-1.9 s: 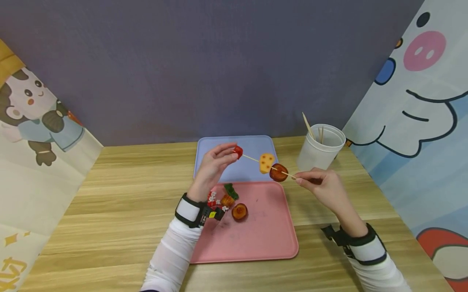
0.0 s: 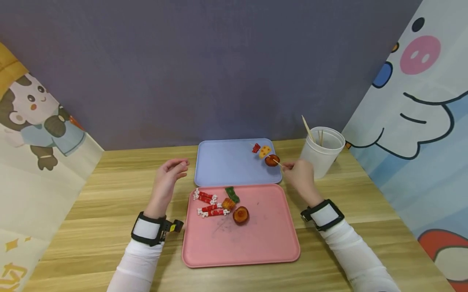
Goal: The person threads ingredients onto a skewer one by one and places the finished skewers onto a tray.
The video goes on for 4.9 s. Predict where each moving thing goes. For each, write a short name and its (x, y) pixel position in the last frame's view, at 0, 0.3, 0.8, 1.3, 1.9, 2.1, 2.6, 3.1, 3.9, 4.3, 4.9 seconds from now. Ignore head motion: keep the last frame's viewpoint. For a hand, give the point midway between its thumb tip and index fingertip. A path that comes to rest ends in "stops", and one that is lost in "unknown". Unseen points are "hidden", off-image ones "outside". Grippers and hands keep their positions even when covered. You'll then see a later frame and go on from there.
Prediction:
bamboo skewer: (273, 160) (272, 158) (268, 160) (264, 165) stops
round brown toy mushroom: (272, 161) (271, 159) (268, 162) (263, 166) stops
left hand: (186, 162) (176, 166) (176, 168) (176, 169) (176, 169) (176, 168) (178, 169) (197, 165) (216, 160) stops
right hand: (286, 166) (283, 164) (280, 167) (272, 176) (265, 176) (265, 176) (265, 175) (322, 139) (327, 133) (327, 133) (336, 129)

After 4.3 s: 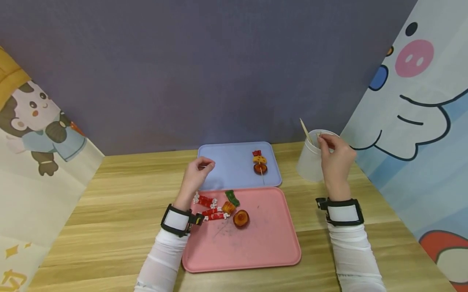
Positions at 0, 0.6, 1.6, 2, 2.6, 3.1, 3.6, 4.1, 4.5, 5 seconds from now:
bamboo skewer: (320, 139) (326, 141) (352, 145) (332, 140) (277, 161) (271, 163) (248, 160) (243, 159) (245, 161) (256, 162)
left hand: (215, 164) (216, 163) (229, 159) (239, 157) (265, 172) (265, 176) (252, 161) (245, 157) (247, 158) (250, 186)
right hand: (326, 135) (334, 131) (380, 133) (339, 139) (285, 152) (279, 155) (275, 169) (278, 186) (279, 188) (292, 185)

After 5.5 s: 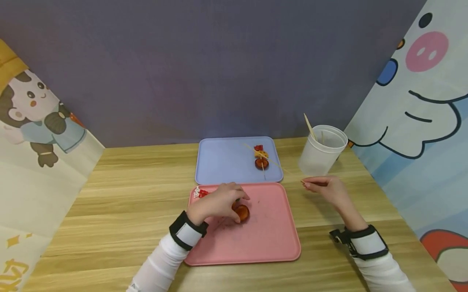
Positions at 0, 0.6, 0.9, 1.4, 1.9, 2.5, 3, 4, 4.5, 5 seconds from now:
round brown toy mushroom: (242, 213) (242, 213) (242, 213) (241, 211) (231, 180) (225, 160) (221, 150) stops
left hand: (246, 212) (244, 219) (245, 220) (244, 216) (235, 182) (227, 160) (223, 150) stops
right hand: (308, 183) (314, 183) (315, 184) (316, 183) (312, 176) (314, 175) (314, 176) stops

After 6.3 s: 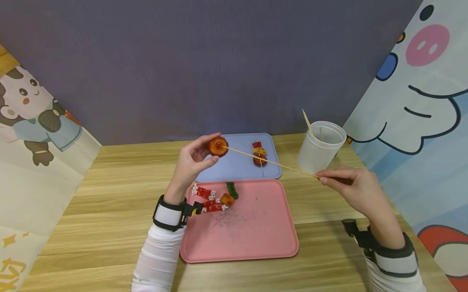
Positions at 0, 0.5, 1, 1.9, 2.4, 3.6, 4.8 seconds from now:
bamboo skewer: (269, 161) (269, 161) (271, 162) (271, 163) (272, 164) (262, 164) (253, 164)
round brown toy mushroom: (218, 147) (219, 147) (219, 147) (220, 148) (222, 150) (224, 149) (238, 158)
left hand: (220, 146) (221, 146) (219, 146) (220, 147) (224, 148) (226, 149) (241, 158)
right hand: (322, 178) (322, 178) (327, 180) (326, 182) (324, 181) (310, 182) (298, 183)

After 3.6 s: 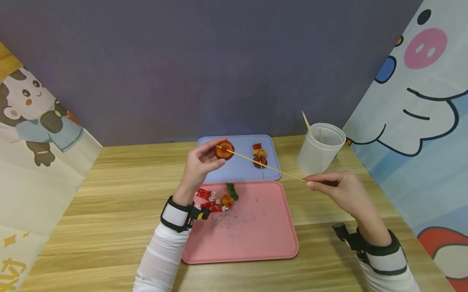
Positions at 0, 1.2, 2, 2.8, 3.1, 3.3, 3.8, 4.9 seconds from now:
bamboo skewer: (262, 165) (253, 165) (251, 166) (246, 165) (247, 165) (247, 166) (246, 166) (261, 162)
round brown toy mushroom: (224, 150) (239, 159) (251, 169) (248, 169) (254, 172) (254, 173) (253, 173) (270, 170)
left hand: (226, 150) (241, 159) (253, 170) (252, 170) (257, 173) (258, 174) (255, 175) (244, 177)
right hand: (310, 183) (297, 184) (291, 187) (288, 187) (287, 187) (287, 188) (284, 190) (291, 186)

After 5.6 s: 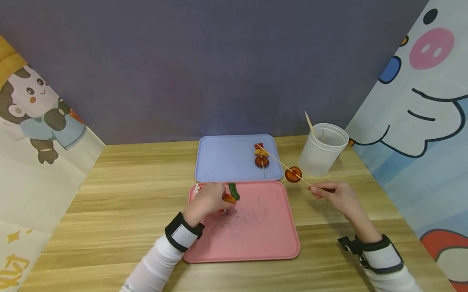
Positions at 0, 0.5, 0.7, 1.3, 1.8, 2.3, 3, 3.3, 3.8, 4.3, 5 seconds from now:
bamboo skewer: (284, 166) (285, 166) (286, 166) (279, 163) (269, 163) (263, 163) (260, 169) stops
round brown toy mushroom: (293, 174) (295, 174) (296, 174) (289, 172) (280, 172) (276, 172) (274, 178) (274, 179) stops
orange toy food chunk: (229, 199) (230, 200) (229, 199) (226, 168) (222, 155) (217, 148) (213, 146) (216, 146) (216, 147) (220, 149) (229, 155)
left hand: (231, 207) (232, 206) (232, 205) (228, 170) (225, 156) (220, 147) (215, 145) (217, 146) (218, 147) (222, 149) (230, 155)
right hand: (314, 188) (316, 187) (317, 187) (312, 186) (303, 186) (300, 186) (299, 193) (299, 193) stops

